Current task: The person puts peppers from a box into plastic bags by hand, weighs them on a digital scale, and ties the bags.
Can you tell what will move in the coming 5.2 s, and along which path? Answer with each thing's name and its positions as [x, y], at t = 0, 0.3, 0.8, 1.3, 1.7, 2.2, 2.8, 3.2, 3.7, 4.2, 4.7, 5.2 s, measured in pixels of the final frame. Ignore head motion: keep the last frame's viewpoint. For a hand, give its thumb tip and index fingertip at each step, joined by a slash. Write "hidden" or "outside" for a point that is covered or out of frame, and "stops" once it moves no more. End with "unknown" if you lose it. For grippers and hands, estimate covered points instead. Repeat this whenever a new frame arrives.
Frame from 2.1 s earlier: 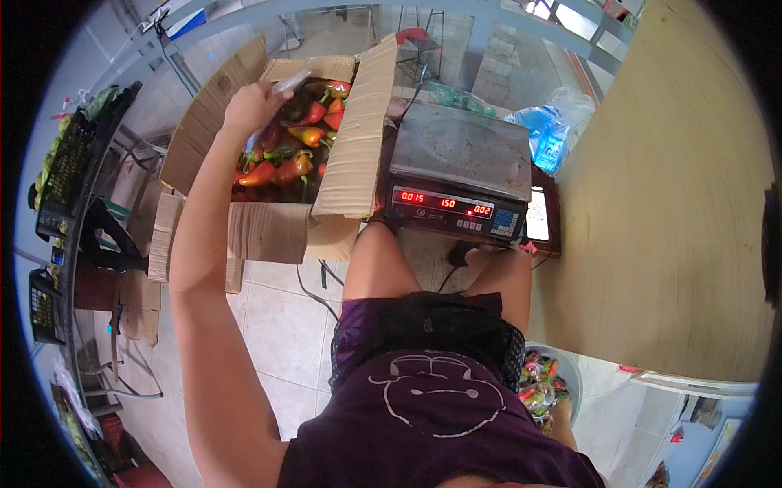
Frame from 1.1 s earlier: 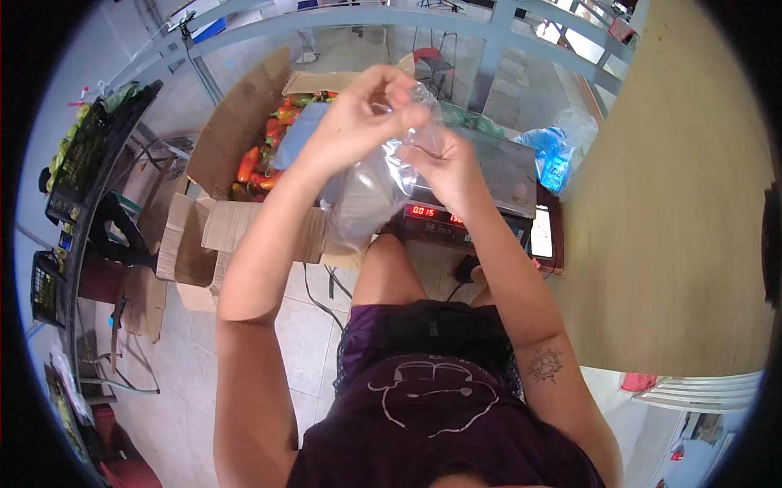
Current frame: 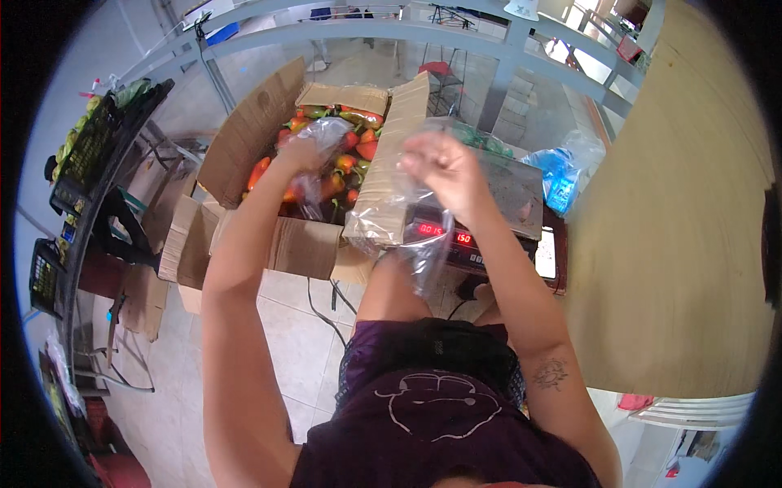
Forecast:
clear plastic bag: [409, 226] [358, 222] [350, 229] [371, 205] [376, 193] [392, 177] [397, 171] [400, 212] [391, 194] [390, 209] [403, 305] [238, 137]
stack of clear plastic bags: [315, 140] [286, 102] [284, 117] stops
clear plastic bag: [320, 165] [281, 113] [286, 115] [305, 125] [307, 142] [307, 142] [307, 142] [307, 142] [307, 142] [307, 142] [307, 142] [317, 149]
left hand: [321, 163]/[311, 149] [281, 120]/[272, 105] [280, 141]/[270, 129] [291, 138]/[268, 107] [354, 141]/[359, 134] [329, 119]/[337, 124] [347, 129]/[349, 141] [365, 134]/[357, 153] [343, 166]/[340, 156] [329, 223]/[339, 205] [339, 367]/[354, 364] [224, 158]/[206, 139]
right hand: [407, 158]/[402, 154] [364, 198]/[354, 187] [364, 198]/[358, 195] [371, 173]/[367, 169] [372, 139]/[374, 144] [388, 136]/[401, 142] [429, 133]/[444, 123] [380, 152]/[378, 124] [413, 173]/[400, 168] [464, 204]/[429, 165] [456, 310]/[470, 281] [348, 172]/[304, 151]

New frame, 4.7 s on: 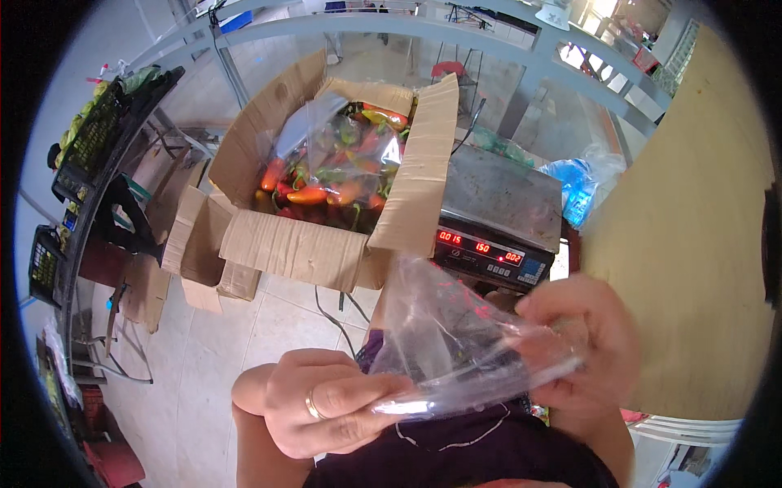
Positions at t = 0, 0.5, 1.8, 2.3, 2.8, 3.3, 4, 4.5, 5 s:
clear plastic bag: [455, 342] [253, 132] [287, 162] [289, 168] [290, 166] [288, 166] [292, 166] [289, 171] [253, 155]
clear plastic bag: [348, 146] [337, 148] [370, 120] stops
red pepper: hidden hidden hidden hidden hidden hidden [517, 194] [512, 179] [512, 179]
left hand: [377, 401]/[399, 401] [237, 154]/[217, 133] [262, 173]/[253, 155] [263, 171]/[257, 157] [263, 170]/[258, 154] [262, 170]/[257, 155] [264, 168]/[260, 154] [261, 170]/[256, 156] [231, 175]/[223, 167]
right hand: [511, 348]/[528, 321] [370, 175]/[323, 150] [366, 224]/[339, 212] [358, 222]/[339, 204] [361, 228]/[337, 211] [365, 228]/[332, 208] [501, 198]/[506, 171] [499, 133]/[510, 123] [329, 189]/[319, 185]

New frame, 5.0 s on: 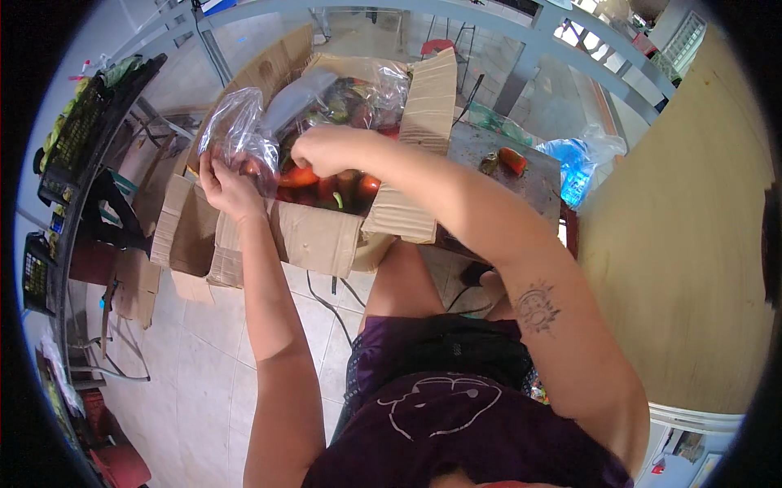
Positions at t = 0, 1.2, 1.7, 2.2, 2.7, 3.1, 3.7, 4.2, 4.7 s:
clear plastic bag: [238, 137] [257, 136] [259, 136] [258, 138] [261, 138] [262, 139] [261, 139] [265, 141] [314, 49]
dark green pepper: [489, 165] [489, 165] [489, 165] [489, 165] [489, 165] [489, 165] [554, 144] [540, 117] hidden
orange-red pepper: [298, 177] [520, 149] [522, 184] stops
left hand: [216, 160]/[207, 152] [227, 155]/[221, 142] [228, 155]/[220, 141] [227, 156]/[220, 143] [232, 152]/[227, 139] [231, 151]/[226, 138] [231, 154]/[226, 139] [232, 152]/[227, 137] [294, 32]/[263, 12]
right hand: [321, 169]/[309, 166] [526, 167]/[532, 154] [523, 181]/[531, 163] [531, 170]/[535, 153] [534, 165]/[529, 158] [488, 165]/[482, 163] [567, 131]/[566, 130] [560, 105]/[559, 107] [497, 119]/[491, 111]

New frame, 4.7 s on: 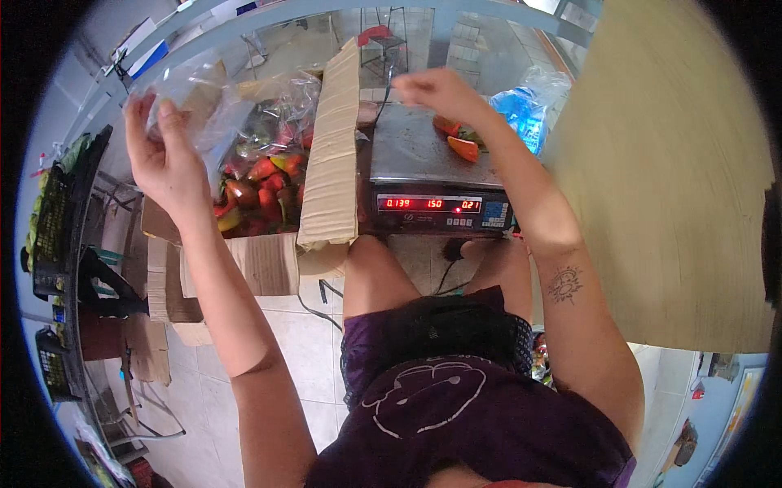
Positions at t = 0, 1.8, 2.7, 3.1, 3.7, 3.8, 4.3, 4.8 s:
clear plastic bag: [193, 107] [409, 160] [417, 187] [437, 175] [423, 193] [422, 200] [427, 200] [429, 189]
orange-red pepper: [463, 149] [382, 198] [410, 197] [425, 204] hidden hidden hidden hidden
green pepper: [474, 138] [464, 136] [449, 150] [429, 184] hidden hidden hidden hidden
left hand: [168, 104]/[144, 95] [415, 111]/[415, 109] [440, 132]/[441, 133] [412, 115]/[418, 110] [451, 116]/[453, 126] [441, 128]/[443, 140] [445, 146]/[444, 157] [444, 131]/[437, 136]
right hand: [402, 95]/[398, 88] [478, 139]/[474, 131] [437, 128]/[425, 130] [455, 156]/[442, 127] [406, 213]/[404, 214] [413, 231]/[406, 230] [403, 216]/[401, 214] [429, 206]/[421, 200]

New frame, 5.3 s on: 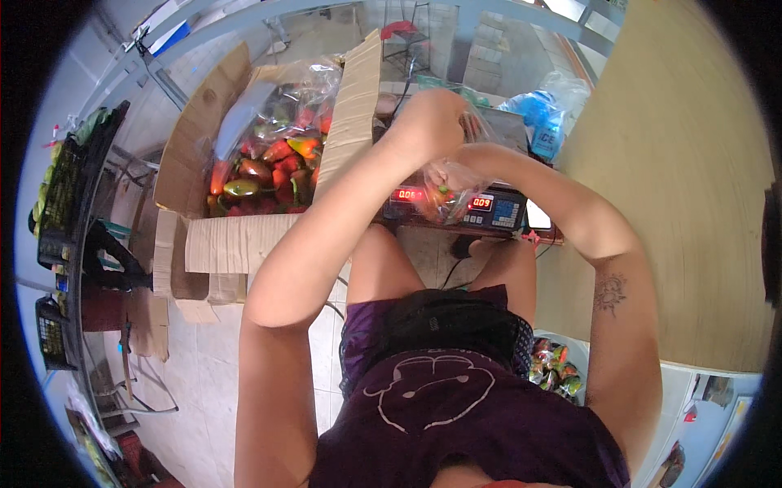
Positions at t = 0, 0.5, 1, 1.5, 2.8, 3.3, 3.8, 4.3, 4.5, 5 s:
clear plastic bag: [450, 183] [423, 146] [436, 138] [431, 121] [423, 131] [415, 139] [436, 153] [449, 164] [452, 180] [411, 158]
red pepper: [471, 119] [471, 119] [471, 119] hidden [455, 68] [407, 139] [432, 149] [453, 153] [459, 168] [411, 145]
orange-red pepper: [437, 205] [419, 157] [446, 163] [426, 143] [417, 158] [417, 170] [430, 190] [434, 198] [436, 208] [400, 186]
green pepper: hidden hidden [429, 161] hidden [412, 146] [427, 152] [444, 159] [466, 168] [467, 194] [431, 154]
left hand: [456, 118]/[464, 111] [418, 111]/[425, 92] [408, 85]/[413, 74] [418, 71]/[417, 71] [401, 57]/[413, 74] [399, 83]/[405, 65] [417, 64]/[428, 55] [496, 130]/[483, 126] [485, 129]/[480, 149] [404, 81]/[407, 115]
right hand: [451, 188]/[450, 181] [422, 130]/[421, 126] [400, 127]/[399, 123] [420, 128]/[419, 118] [471, 62]/[463, 61] [416, 116]/[421, 110] [429, 92]/[439, 81] [403, 33]/[419, 31] outside/[446, 21] [470, 25]/[473, 26]

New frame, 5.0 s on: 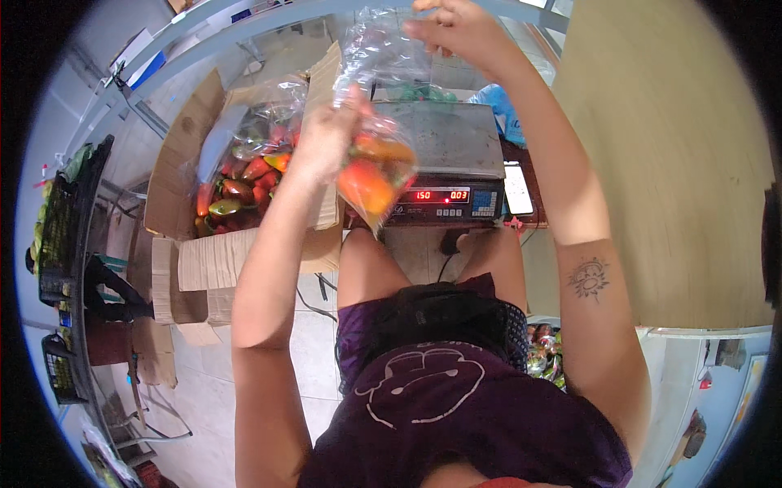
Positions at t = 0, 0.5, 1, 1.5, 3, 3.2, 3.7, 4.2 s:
clear plastic bag: [373, 159] [414, 121] [401, 160] [400, 139] [381, 281] [424, 78] [430, 201] [467, 106]
red pepper: [370, 146] [388, 142] [390, 150] [373, 127] [381, 284] [435, 85] [397, 209] hidden
orange-red pepper: [365, 187] [433, 95] [393, 186] [415, 143] hidden [413, 51] [457, 211] [459, 136]
green pepper: [391, 152] [426, 165] [437, 190] [375, 166] [384, 314] [394, 291] [420, 224] hidden
left hand: [358, 88]/[366, 119] [376, 80]/[367, 105] [361, 114]/[363, 107] [357, 117]/[357, 119] [397, 226]/[392, 236] [450, 123]/[455, 129] [429, 161]/[433, 154] [463, 101]/[461, 95]
right hand: [411, 25]/[416, 26] [416, 129]/[407, 96] [426, 179]/[441, 110] [423, 177]/[424, 136] [466, 197]/[477, 221] [506, 152]/[509, 182] [474, 158]/[481, 182] [503, 128]/[493, 155]

